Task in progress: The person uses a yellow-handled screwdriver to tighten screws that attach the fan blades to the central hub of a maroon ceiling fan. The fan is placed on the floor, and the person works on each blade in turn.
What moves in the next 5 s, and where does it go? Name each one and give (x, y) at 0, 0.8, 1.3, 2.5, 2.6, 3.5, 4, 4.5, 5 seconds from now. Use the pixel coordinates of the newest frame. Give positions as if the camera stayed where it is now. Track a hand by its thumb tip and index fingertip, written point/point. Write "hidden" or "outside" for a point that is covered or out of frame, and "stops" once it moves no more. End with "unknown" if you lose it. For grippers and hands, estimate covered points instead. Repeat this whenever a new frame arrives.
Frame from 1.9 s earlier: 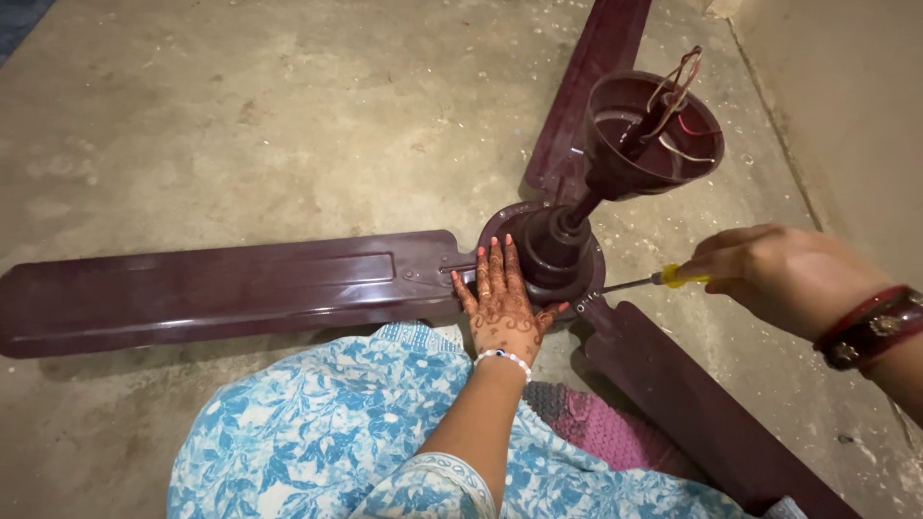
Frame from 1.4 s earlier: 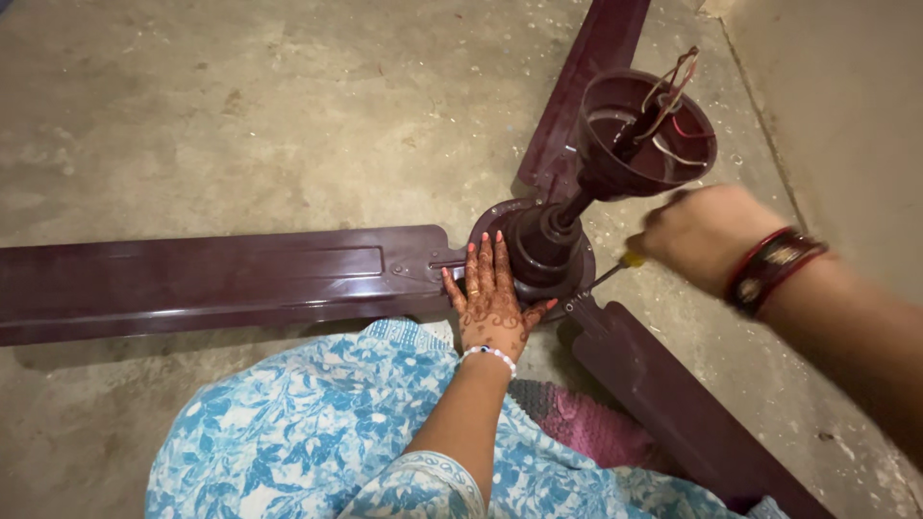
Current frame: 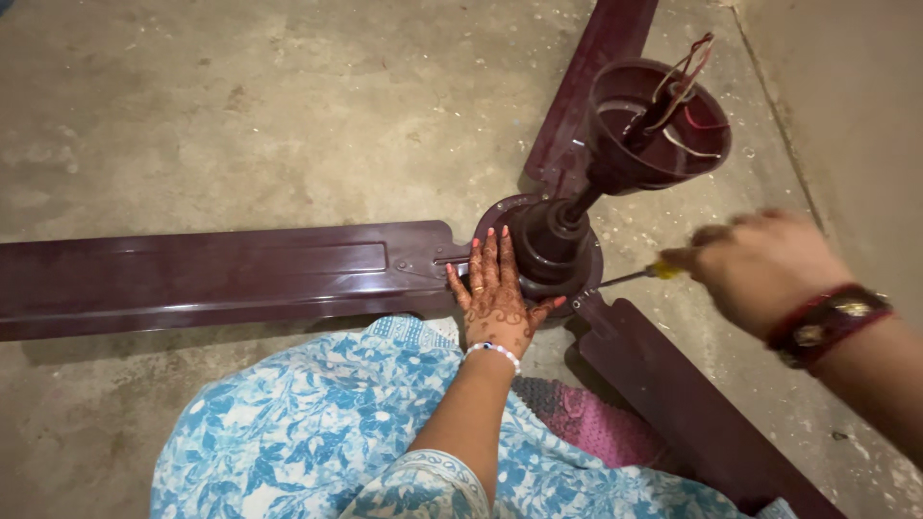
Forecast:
yellow-handled screwdriver: (662, 270) (678, 279) (682, 275) (672, 270) (668, 265) (680, 278) (686, 277) (678, 271) (679, 271)
right hand: (709, 272)/(666, 263) (708, 296)/(693, 266) (716, 295)/(698, 267) (714, 283)/(682, 261) (716, 267)/(685, 256) (709, 295)/(693, 266) (716, 296)/(703, 268) (707, 288)/(689, 258) (710, 286)/(687, 258)

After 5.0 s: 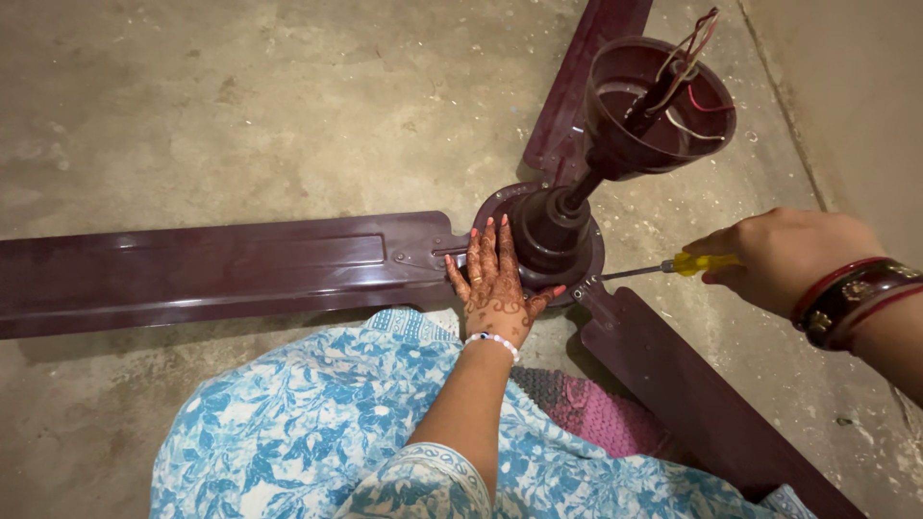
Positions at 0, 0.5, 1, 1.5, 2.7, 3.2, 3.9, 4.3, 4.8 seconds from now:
yellow-handled screwdriver: (682, 264) (663, 255) (639, 245) (694, 289) (683, 271) (676, 271) (680, 269) (677, 277) (647, 263)
left hand: (563, 295)/(501, 219) (562, 295)/(499, 218) (563, 296)/(502, 219) (563, 298)/(502, 218) (576, 284)/(491, 217) stops
right hand: (714, 279)/(690, 250) (708, 259)/(674, 246) (662, 237)/(644, 235) (713, 304)/(706, 287) (713, 269)/(740, 258) (693, 269)/(716, 263) (717, 296)/(678, 259) (703, 299)/(685, 269) (696, 260)/(650, 253)

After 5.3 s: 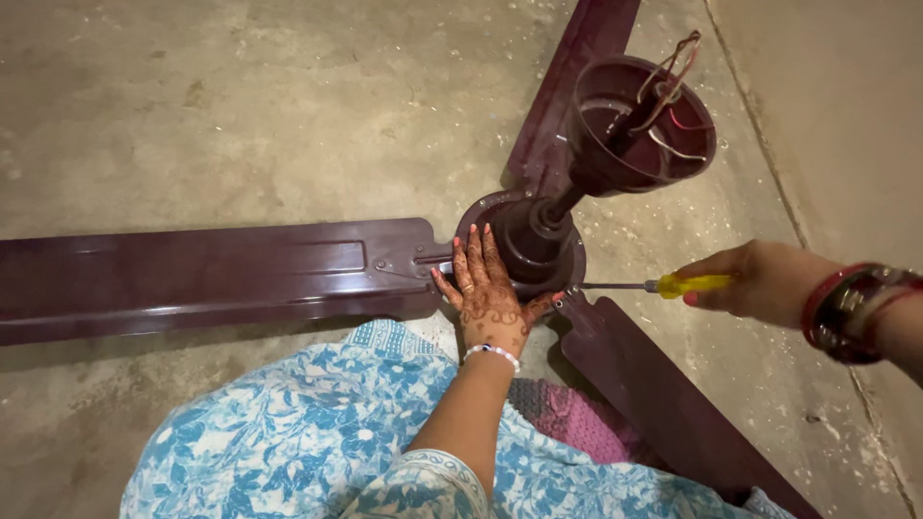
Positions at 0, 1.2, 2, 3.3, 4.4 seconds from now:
yellow-handled screwdriver: (668, 287) (656, 286) (656, 290) (660, 344) (637, 273)
right hand: (670, 296)/(655, 274) (680, 307)/(659, 279) (690, 313)/(665, 283) (685, 372)/(678, 346) (673, 281)/(637, 264)

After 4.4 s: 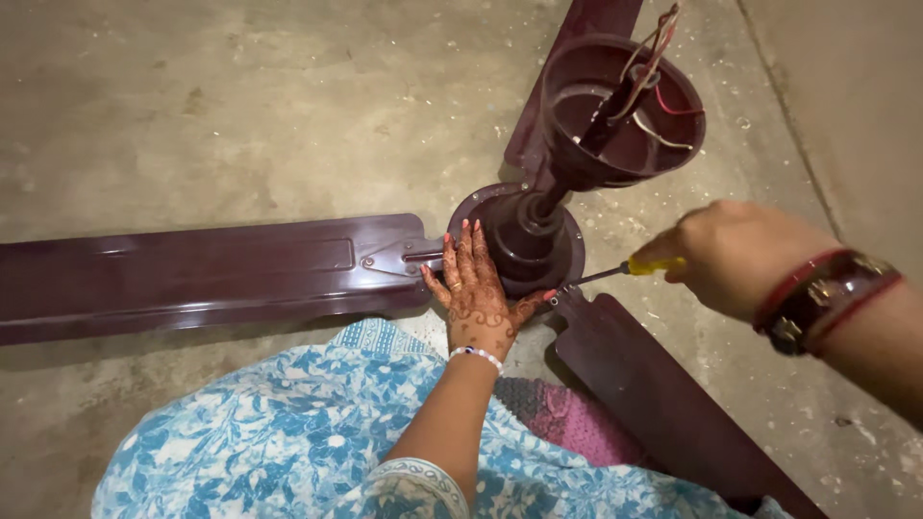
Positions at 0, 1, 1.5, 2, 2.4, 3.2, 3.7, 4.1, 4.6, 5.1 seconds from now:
yellow-handled screwdriver: (639, 265) (701, 311) (677, 271) (672, 274) (673, 271) (667, 274) (649, 261) (630, 256) (650, 277) (623, 261)
right hand: (678, 273)/(639, 255) (745, 304)/(771, 284) (706, 269)/(738, 243) (700, 273)/(732, 246) (703, 272)/(734, 246) (694, 277)/(721, 245) (660, 265)/(689, 236) (659, 264)/(647, 241) (727, 287)/(660, 257) (681, 251)/(634, 239)

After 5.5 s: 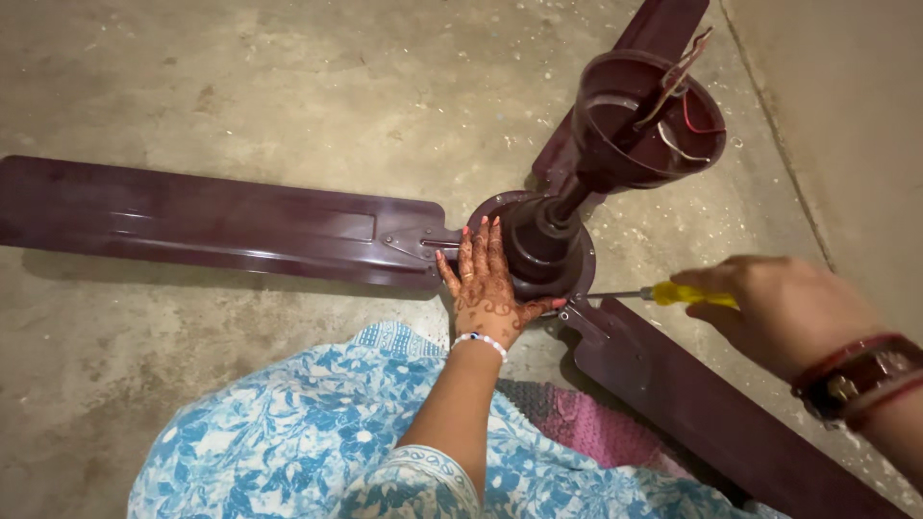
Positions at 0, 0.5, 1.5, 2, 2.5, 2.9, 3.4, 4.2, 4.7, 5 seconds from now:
yellow-handled screwdriver: (663, 293) (671, 294) (634, 280) (692, 355) (659, 371) (664, 365) (660, 290) (680, 312) (672, 324) (673, 323)
left hand: (565, 309)/(491, 218) (564, 308)/(492, 217) (559, 301)/(491, 216) (573, 315)/(503, 291) (597, 374)/(596, 390) (597, 371)/(593, 393) (599, 372)/(594, 386) stops
right hand: (701, 314)/(674, 286) (723, 318)/(688, 292) (673, 293)/(623, 280) (715, 387)/(716, 356) (677, 412)/(679, 374) (704, 405)/(677, 363) (697, 309)/(660, 278) (698, 336)/(686, 303) (698, 348)/(682, 314) (704, 350)/(683, 315)

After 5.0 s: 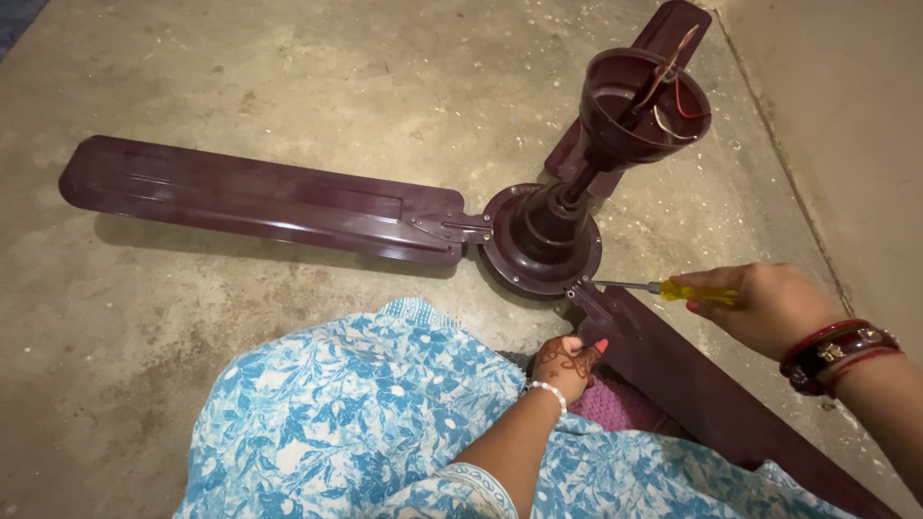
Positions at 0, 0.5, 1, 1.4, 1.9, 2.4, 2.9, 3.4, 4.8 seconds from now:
yellow-handled screwdriver: (671, 290) (671, 285) (642, 260) (647, 263) (693, 305) (684, 281) (674, 281) (659, 254) (666, 267)
left hand: (606, 346)/(602, 356) (608, 344)/(602, 355) (599, 340)/(582, 355) (600, 340)/(586, 353) (602, 336)/(590, 353) (545, 297)/(519, 291) (563, 292)/(500, 241) (581, 303)/(500, 241) (586, 323)/(502, 236)
right hand: (698, 311)/(680, 283) (692, 306)/(676, 278) (683, 263)/(641, 254) (686, 274)/(632, 258) (722, 322)/(727, 291) (725, 299)/(753, 275) (707, 297)/(731, 276) (700, 266)/(697, 241) (705, 286)/(696, 256)

